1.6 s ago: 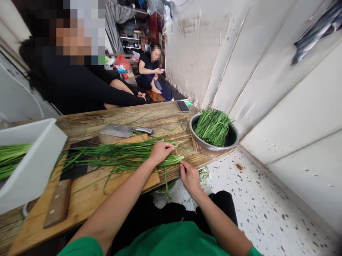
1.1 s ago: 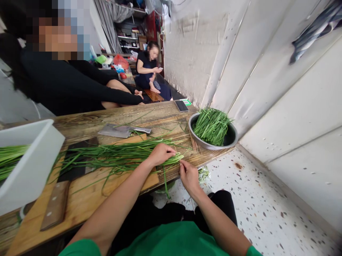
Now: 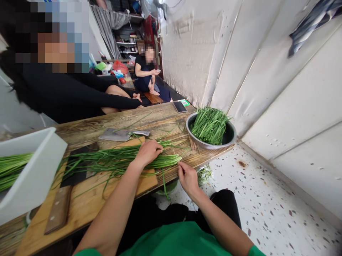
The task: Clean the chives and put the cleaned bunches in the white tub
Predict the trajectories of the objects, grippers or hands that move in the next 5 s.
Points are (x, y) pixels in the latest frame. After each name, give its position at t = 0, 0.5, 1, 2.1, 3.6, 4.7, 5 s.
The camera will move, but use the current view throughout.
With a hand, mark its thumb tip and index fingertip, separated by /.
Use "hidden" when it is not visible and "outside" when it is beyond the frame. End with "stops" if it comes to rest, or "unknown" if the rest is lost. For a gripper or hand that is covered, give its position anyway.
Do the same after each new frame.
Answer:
left hand: (163, 151)/(164, 151) (170, 150)/(170, 149) (160, 149)/(168, 148) (169, 148)/(169, 152) (163, 144)/(166, 145) stops

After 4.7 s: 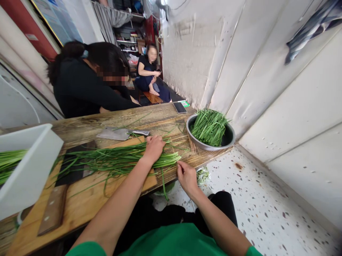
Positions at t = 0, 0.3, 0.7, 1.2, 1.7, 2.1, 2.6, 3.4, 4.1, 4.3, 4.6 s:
left hand: (166, 145)/(165, 147) (164, 145)/(163, 146) (168, 147)/(167, 146) (170, 147)/(172, 144) (170, 147)/(171, 145) (170, 147)/(171, 145) (170, 147)/(171, 146) (170, 148)/(171, 146) (170, 149)/(171, 148) (171, 150)/(172, 149) (171, 152)/(174, 151)

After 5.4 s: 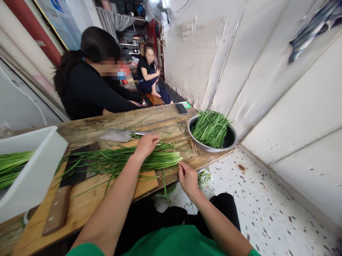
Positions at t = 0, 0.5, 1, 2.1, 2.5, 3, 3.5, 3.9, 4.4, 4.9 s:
left hand: (158, 141)/(160, 139) (169, 145)/(171, 143) (168, 148)/(171, 150) (169, 150)/(172, 149) (170, 154)/(174, 154) (161, 149)/(161, 147) (165, 148)/(170, 144) (169, 147)/(170, 149) stops

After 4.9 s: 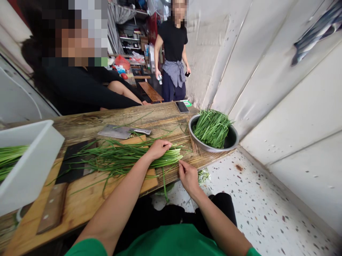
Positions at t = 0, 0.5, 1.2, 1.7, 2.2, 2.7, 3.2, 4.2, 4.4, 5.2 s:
left hand: (171, 145)/(173, 147) (171, 145)/(172, 148) (170, 145)/(171, 150) (170, 146)/(171, 149) (170, 146)/(173, 148) (171, 146)/(173, 148) (172, 151)/(174, 153) (159, 134)/(160, 133) (162, 136)/(162, 129) (141, 143)/(139, 143)
right hand: (181, 165)/(177, 161) (181, 165)/(177, 161) (181, 165)/(177, 161) (181, 165)/(177, 161) (181, 166)/(176, 162) (181, 166)/(177, 162) (181, 167)/(177, 162) (181, 168)/(177, 163) (181, 168)/(177, 164) (182, 173)/(178, 168)

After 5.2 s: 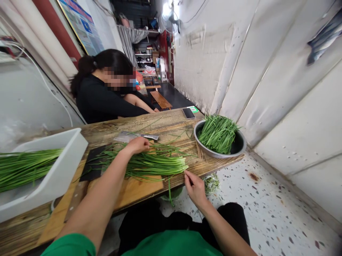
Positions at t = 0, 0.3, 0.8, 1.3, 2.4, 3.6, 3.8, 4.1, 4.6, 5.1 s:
left hand: (149, 147)/(148, 148) (155, 137)/(156, 135) (159, 139)/(160, 135) (153, 134)/(155, 132) (167, 151)/(169, 146) (177, 149)/(178, 149) stops
right hand: (187, 177)/(183, 172) (187, 177)/(183, 171) (187, 176)/(183, 171) (187, 176)/(183, 170) (187, 174)/(183, 170) (188, 168)/(184, 164) stops

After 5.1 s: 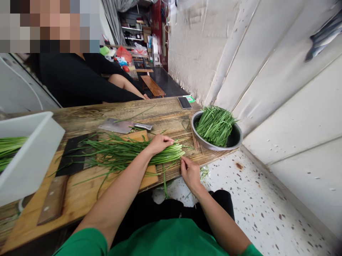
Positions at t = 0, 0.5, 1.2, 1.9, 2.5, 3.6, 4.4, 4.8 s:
left hand: (174, 143)/(174, 142) (169, 141)/(170, 142) (157, 173)/(156, 176) (173, 140)/(173, 138) (175, 141)/(176, 139) (176, 142)/(176, 142) stops

